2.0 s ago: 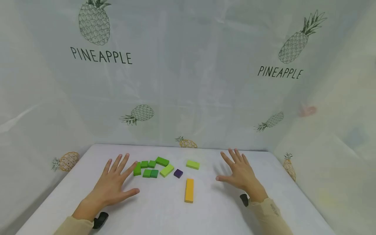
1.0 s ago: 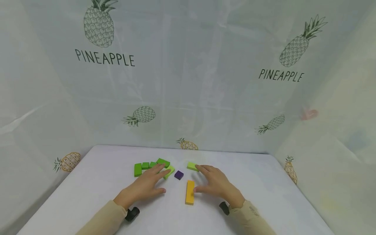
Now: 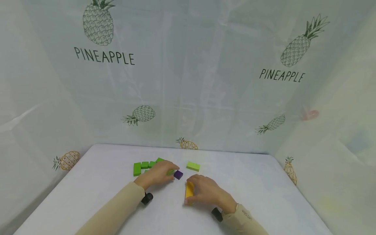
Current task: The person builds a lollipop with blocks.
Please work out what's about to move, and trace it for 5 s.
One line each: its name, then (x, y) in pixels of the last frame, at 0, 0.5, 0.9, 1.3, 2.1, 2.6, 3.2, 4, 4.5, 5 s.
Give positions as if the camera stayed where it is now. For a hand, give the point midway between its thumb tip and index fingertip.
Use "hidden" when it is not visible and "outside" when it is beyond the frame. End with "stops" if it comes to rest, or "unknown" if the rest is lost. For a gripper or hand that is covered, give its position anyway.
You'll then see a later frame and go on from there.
long yellow block: (189, 192) (189, 192) (189, 192) (188, 192) (184, 200) (182, 202) (181, 206) (179, 210) stops
small purple block: (179, 175) (178, 175) (179, 176) (179, 176) (180, 183) (181, 185) (181, 189) (179, 191) stops
left hand: (177, 176) (179, 177) (180, 178) (180, 178) (181, 186) (182, 189) (181, 192) (179, 196) (179, 197) (177, 189)
right hand: (187, 194) (186, 196) (187, 196) (187, 196) (183, 205) (182, 207) (179, 214) stops

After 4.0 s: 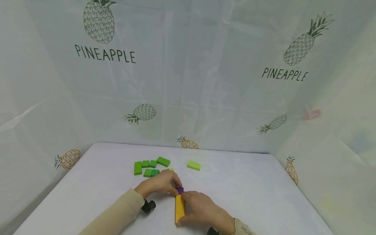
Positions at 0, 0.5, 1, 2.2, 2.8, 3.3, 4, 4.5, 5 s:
lime rectangular block: (169, 170) (169, 170) hidden (172, 176) (181, 183) stops
left hand: (180, 195) (180, 196) (178, 188) (171, 178) (180, 185) stops

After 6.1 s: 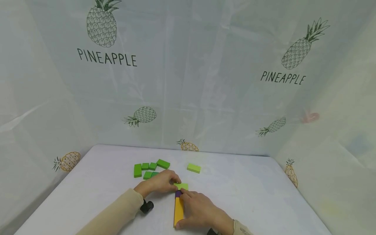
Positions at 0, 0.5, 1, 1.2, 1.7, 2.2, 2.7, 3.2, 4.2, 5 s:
small teal-green block: (154, 174) (155, 174) (155, 175) (154, 176) (169, 177) (182, 178) (184, 180) stops
left hand: (179, 190) (177, 185) (157, 179) (155, 179) (170, 180) (184, 180) (187, 182) (187, 182) (152, 177) (148, 179)

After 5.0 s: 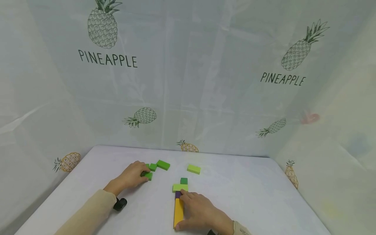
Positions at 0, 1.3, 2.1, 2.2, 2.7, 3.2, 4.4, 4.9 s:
small green block: (148, 176) (174, 178) (177, 180) stops
left hand: (148, 179) (175, 180) (178, 182) (179, 182) (179, 182) (178, 181) (139, 173) (137, 177)

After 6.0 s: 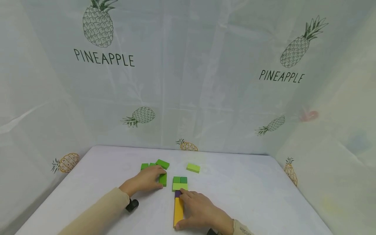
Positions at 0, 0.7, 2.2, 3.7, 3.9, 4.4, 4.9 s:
green rectangular block: (163, 180) (170, 177) stops
left hand: (164, 183) (171, 180) stops

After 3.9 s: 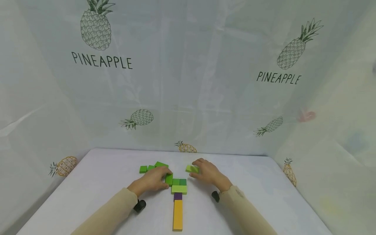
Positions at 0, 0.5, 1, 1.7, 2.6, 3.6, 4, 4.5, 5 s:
lime rectangular block: (192, 169) (192, 170) (193, 172) (194, 174) (192, 179) stops
right hand: (191, 172) (192, 173) (195, 178) (194, 177) (192, 182) stops

